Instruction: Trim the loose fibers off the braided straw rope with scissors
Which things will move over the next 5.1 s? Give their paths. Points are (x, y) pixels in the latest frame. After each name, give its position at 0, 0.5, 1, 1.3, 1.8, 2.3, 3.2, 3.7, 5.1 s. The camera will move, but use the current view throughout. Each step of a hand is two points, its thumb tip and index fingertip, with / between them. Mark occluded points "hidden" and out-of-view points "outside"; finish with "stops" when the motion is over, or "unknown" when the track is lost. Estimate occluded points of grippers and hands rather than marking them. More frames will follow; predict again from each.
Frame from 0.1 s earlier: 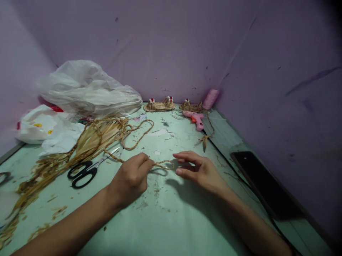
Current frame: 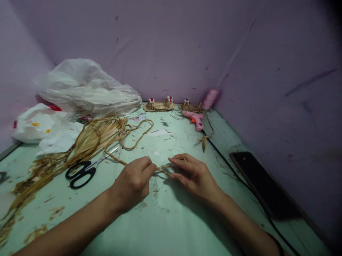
braided straw rope: (119, 160) (118, 160) (117, 160) (118, 161) (119, 156) (119, 157) (133, 156) (139, 156) (147, 148)
left hand: (146, 171)/(157, 171) (147, 174)/(154, 174) (144, 178)/(150, 180) (151, 180)/(155, 182) (156, 172)/(159, 173) (156, 176)/(158, 180) (157, 185)/(154, 189) (149, 197)/(149, 201) (135, 205)/(140, 208)
right hand: (171, 175)/(167, 160) (173, 172)/(168, 171) (174, 175)/(175, 178) (173, 177)/(165, 167) (172, 177)/(166, 179) (170, 182)/(162, 182) (169, 187)/(160, 185) unknown

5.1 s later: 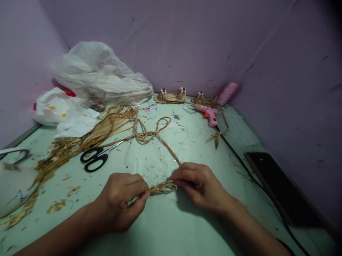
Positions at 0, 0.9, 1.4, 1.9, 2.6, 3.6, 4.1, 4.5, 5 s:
left hand: (146, 192)/(151, 196) (143, 187)/(148, 191) (143, 186)/(147, 188) (153, 187)/(157, 183) (156, 187)/(156, 190) (158, 175)/(158, 173) (147, 170)/(154, 165) (143, 169)/(150, 169) (158, 183)/(155, 183)
right hand: (178, 181)/(169, 181) (172, 187)/(170, 181) (174, 185)/(172, 185) (173, 185)/(171, 187) (174, 185)/(170, 184) (172, 184)/(170, 187) (170, 187)/(170, 183) (183, 184)/(178, 184) (175, 164)/(166, 158)

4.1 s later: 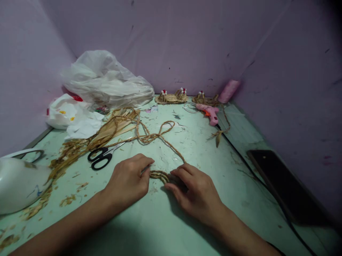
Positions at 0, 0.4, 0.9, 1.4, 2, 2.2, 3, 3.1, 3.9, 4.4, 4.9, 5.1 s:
braided straw rope: (162, 138) (164, 139) (160, 132) (165, 132) (171, 135) (174, 140) (155, 145) (154, 145) (152, 144) stops
left hand: (148, 168)/(155, 164) (144, 167)/(151, 167) (158, 180)/(156, 181) (153, 177)/(157, 179) (166, 161)/(165, 163) (159, 158)/(158, 162) (166, 172)/(168, 175) (165, 169)/(166, 173) (163, 167)/(164, 173) stops
right hand: (170, 184)/(171, 180) (182, 181)/(178, 181) (175, 162)/(166, 156) (161, 164)/(159, 165) (183, 173)/(183, 175) (185, 170)/(188, 172) (183, 172)/(187, 172) (186, 171)/(187, 171) (208, 163)/(206, 157) (240, 125)/(238, 126) (230, 122)/(222, 118) (228, 125)/(215, 119)

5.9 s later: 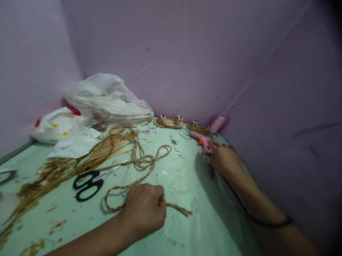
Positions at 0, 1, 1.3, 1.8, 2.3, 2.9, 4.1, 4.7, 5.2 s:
braided straw rope: (151, 171) (151, 176) (147, 175) (134, 178) (140, 181) (150, 179) (168, 176) (171, 174) (174, 172)
left hand: (159, 200)/(159, 206) (134, 178)/(128, 181) (133, 188)/(130, 193) (131, 152)/(123, 158) (148, 161)/(141, 168) (145, 154)/(141, 156) (138, 172)/(137, 171) (90, 184)/(96, 181) unknown
right hand: (213, 155)/(206, 152) (186, 214)/(180, 215) (186, 215)/(181, 216) (190, 218)/(185, 220) (176, 204)/(166, 194) (174, 224)/(165, 218) (168, 198)/(162, 200) (172, 192)/(166, 192) (174, 196)/(166, 189)

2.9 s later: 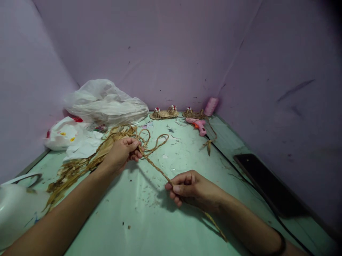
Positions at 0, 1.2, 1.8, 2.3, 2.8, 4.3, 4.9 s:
braided straw rope: (150, 161) (165, 157) (168, 155) (171, 154) (171, 154) (156, 161) (165, 158)
black-handled scissors: hidden hidden (109, 169) hidden hidden (142, 143) (155, 162)
left hand: (142, 143)/(140, 145) (140, 158)/(139, 159) (102, 175)/(107, 173) unknown
right hand: (172, 190)/(167, 189) (168, 174)/(164, 177) (171, 169)/(166, 170) (174, 173)/(166, 168) (174, 173)/(168, 169) (175, 174)/(169, 171) (180, 171)/(175, 166)

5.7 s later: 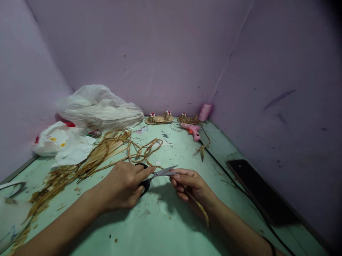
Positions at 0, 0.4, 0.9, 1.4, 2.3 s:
braided straw rope: (150, 162) (148, 165) (135, 182) (162, 168) (165, 172)
black-handled scissors: (153, 175) (137, 149) (139, 155) (157, 174) (159, 178)
left hand: (140, 184)/(157, 170) (141, 164)/(142, 151) (144, 167)/(142, 154) (167, 193)/(162, 175) (167, 195)/(162, 181)
right hand: (173, 177)/(167, 174) (171, 179)/(164, 176) (159, 211)/(155, 204) (165, 181)/(161, 173) (167, 186)/(167, 171)

